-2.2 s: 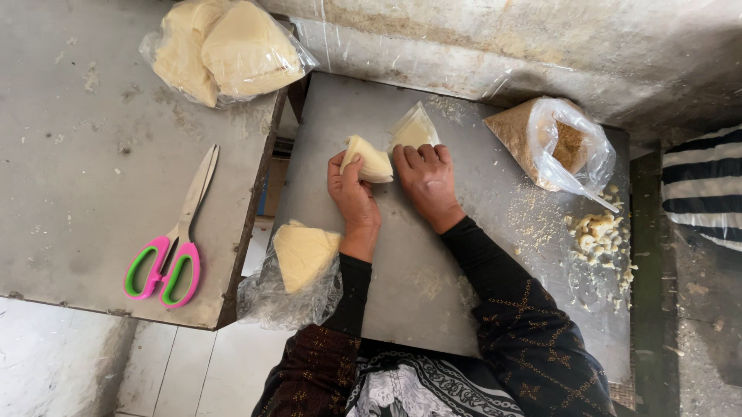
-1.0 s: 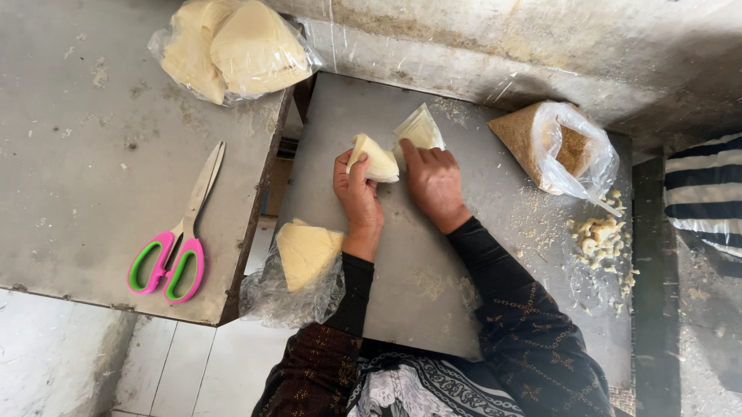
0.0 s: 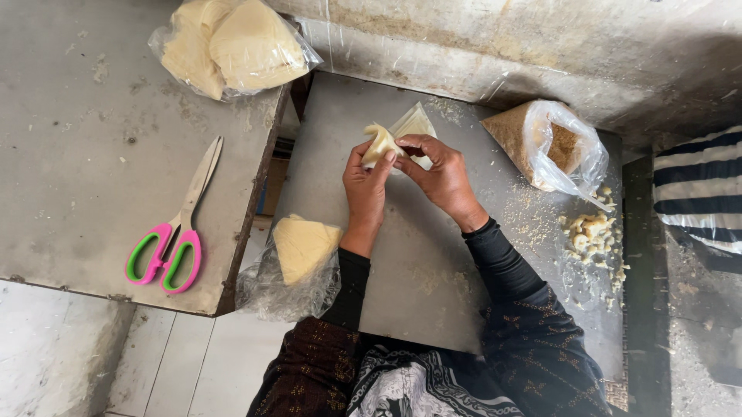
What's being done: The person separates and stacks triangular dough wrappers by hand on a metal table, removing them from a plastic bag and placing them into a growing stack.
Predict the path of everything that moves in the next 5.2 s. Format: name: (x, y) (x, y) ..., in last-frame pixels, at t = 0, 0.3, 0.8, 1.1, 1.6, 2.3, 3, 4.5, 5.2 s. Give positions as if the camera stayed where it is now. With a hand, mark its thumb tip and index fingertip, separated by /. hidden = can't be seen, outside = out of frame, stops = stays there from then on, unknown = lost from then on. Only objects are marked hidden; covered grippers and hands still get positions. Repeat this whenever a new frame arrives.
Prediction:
bunch of triangular dough wrappers: (381, 146) (388, 157) (372, 156) (368, 157) (372, 157) (369, 156) (366, 157) (388, 148) (387, 151)
thin triangular dough wrapper: hidden (406, 144) (453, 127) (413, 144) (454, 133) (463, 121) (414, 143) (420, 135) (420, 135)
left hand: (389, 154)/(381, 143) (387, 155)/(380, 147) (364, 151)/(356, 144) (359, 150)/(352, 143) (365, 152)/(357, 145) (360, 150)/(354, 143) (356, 151)/(350, 145) (387, 157)/(386, 144) (398, 158)/(389, 145)
right hand: (397, 163)/(399, 141) (414, 152)/(409, 143) (450, 137)/(452, 129) (428, 144)/(429, 136) (472, 133)/(464, 128) (462, 129)/(470, 113) (401, 176)/(397, 166) (403, 168)/(408, 148) (409, 163)/(407, 151)

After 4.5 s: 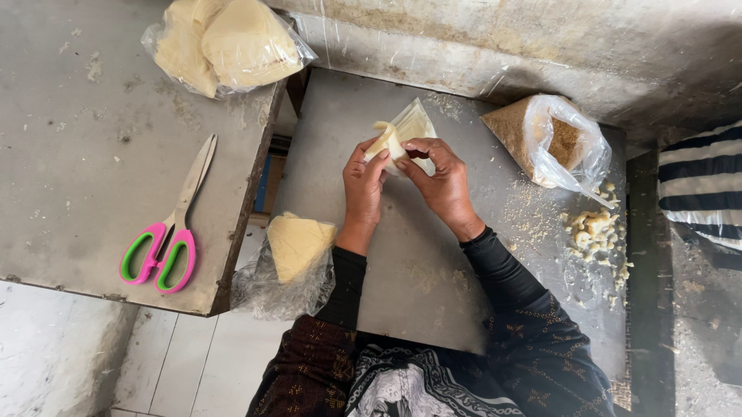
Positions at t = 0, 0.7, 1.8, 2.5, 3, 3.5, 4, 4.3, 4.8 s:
left hand: (385, 154)/(384, 140) (395, 154)/(386, 141) (396, 157)/(383, 146) (402, 156)/(387, 149) (396, 156)/(376, 140) (398, 157)/(393, 150) (397, 159)/(396, 151) (401, 158)/(399, 149) (404, 155)/(400, 149)
right hand: (401, 164)/(405, 144) (406, 159)/(404, 147) (411, 159)/(406, 151) stops

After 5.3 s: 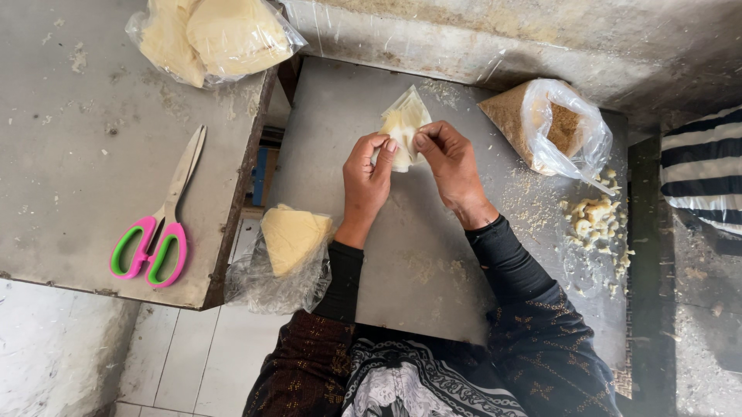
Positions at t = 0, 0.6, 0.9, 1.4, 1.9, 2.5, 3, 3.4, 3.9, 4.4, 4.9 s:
bunch of triangular dough wrappers: (393, 134) (392, 141) (388, 145) (378, 140) (374, 141) (375, 141) (388, 137) (376, 128) (362, 121) (354, 132) (352, 133)
thin triangular dough wrapper: (407, 144) (413, 131) (425, 126) (446, 127) (443, 130) (442, 138) (370, 154) (369, 147) (377, 152) (456, 114) (401, 139)
left hand: (393, 143)/(392, 141) (388, 145)/(387, 143) (371, 141)/(374, 145) (352, 138)/(354, 139) (352, 138)/(353, 141) (353, 138)/(355, 141) (362, 140)/(367, 138) (349, 138)/(356, 137) (345, 137)/(350, 138) (331, 133)/(336, 133) (330, 133)/(334, 133)
right hand: (417, 138)/(415, 138) (417, 136)/(417, 129) (432, 126)/(426, 118) (465, 112)/(460, 103) (453, 127)/(454, 104) (445, 131)/(452, 109) (383, 181)/(376, 160) (414, 145)/(418, 140) (406, 152)/(410, 132) (470, 117)/(488, 98) (406, 150)/(407, 127)

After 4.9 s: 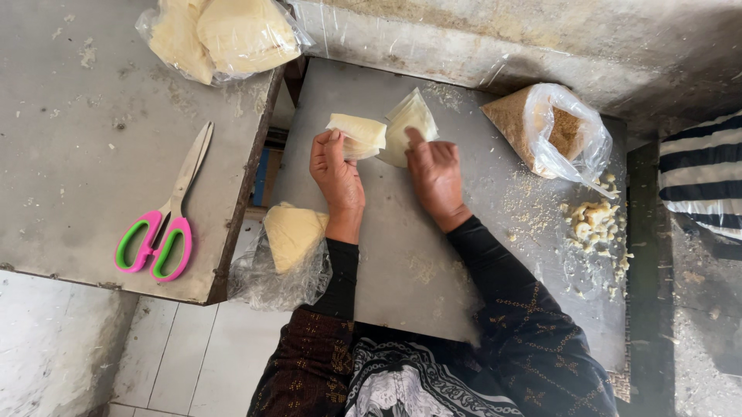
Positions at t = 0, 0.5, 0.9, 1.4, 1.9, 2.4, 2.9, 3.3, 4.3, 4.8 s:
bunch of triangular dough wrappers: (357, 136) (359, 134) (358, 134) (359, 135) (360, 136) (375, 137) (395, 149) (389, 146) (412, 176) (406, 184)
thin triangular dough wrapper: (406, 141) (416, 135) (415, 136) (414, 138) (413, 139) (408, 160) stops
thin triangular dough wrapper: hidden hidden hidden hidden hidden hidden (415, 138) (433, 134) (427, 166) (416, 166)
left hand: (335, 135)/(340, 135) (336, 134)/(341, 134) (337, 132)/(340, 133) (337, 134)/(340, 133) (338, 134)/(341, 133) (359, 135)/(364, 136) (389, 146)/(393, 149) (371, 135)/(379, 140) (414, 164)/(413, 165) (390, 159)/(390, 165)
right hand: (410, 153)/(411, 130) (403, 170)/(392, 142) (399, 172)/(389, 148) (398, 174)/(385, 147) (399, 174)/(385, 148) (414, 150)/(429, 131) (424, 142)/(426, 128) (447, 133)/(457, 104) (443, 144)/(447, 122) (450, 144)/(443, 125)

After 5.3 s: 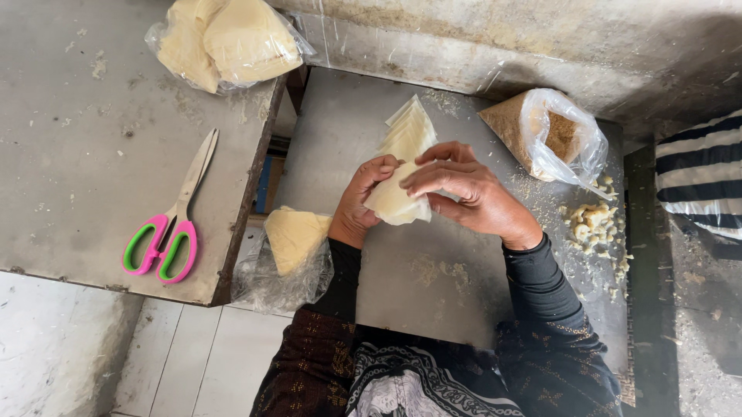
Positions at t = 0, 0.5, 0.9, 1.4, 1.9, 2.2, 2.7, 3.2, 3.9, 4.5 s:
bunch of triangular dough wrappers: (397, 203) (392, 166) (359, 150) (358, 150) (352, 150) (352, 149) (354, 148) (354, 149) (355, 149) (363, 148)
thin triangular dough wrapper: (395, 193) (451, 152) (451, 165) (449, 161) (403, 151) (406, 152) (405, 154) (403, 155) (403, 156) (407, 176)
left hand: (387, 169)/(392, 172) (370, 146)/(377, 158) (328, 140)/(338, 149) (329, 140)/(339, 150) (322, 141)/(333, 149) (322, 141)/(334, 149) (324, 140)/(334, 148) (326, 141)/(335, 148) (326, 140)/(336, 149) (339, 138)/(349, 143)
right hand: (423, 206)/(410, 192) (465, 148)/(469, 130) (459, 153)/(458, 143) (460, 145)/(460, 137) (407, 175)/(393, 148) (395, 186)/(380, 156) (393, 188)/(379, 166) (394, 187)/(383, 164) (393, 187)/(385, 168) (415, 163)/(409, 153)

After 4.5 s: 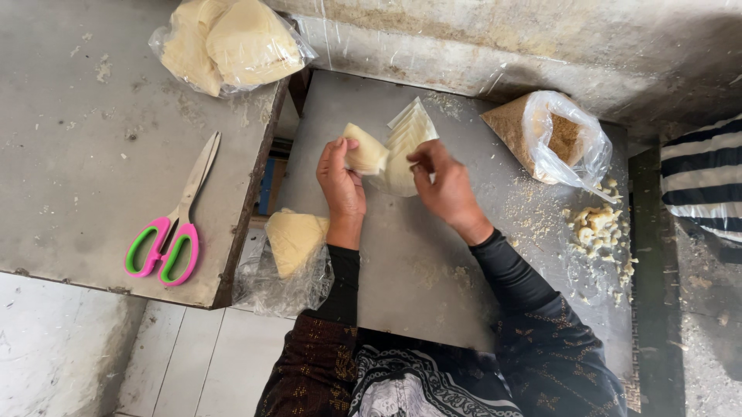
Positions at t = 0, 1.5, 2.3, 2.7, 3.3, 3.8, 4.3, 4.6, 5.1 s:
bunch of triangular dough wrappers: (365, 151) (392, 161) (396, 168) (409, 191) (407, 177) (354, 152) stops
thin triangular dough wrapper: hidden (419, 150) (434, 157) (436, 175) (454, 176) (457, 160) (400, 170) (398, 171) (398, 176)
left hand: (341, 141)/(351, 146) (398, 155)/(385, 135) (396, 156)/(389, 139) (414, 175)/(410, 145) (401, 166)/(399, 154) (337, 140)/(333, 135) stops
right hand: (417, 166)/(411, 156) (424, 157)/(430, 137) (442, 154)/(452, 126) (461, 156)/(447, 151) (464, 156)/(466, 147) (462, 141)/(461, 142) (399, 194)/(390, 178) (397, 201)/(390, 187) (396, 206)/(389, 193)

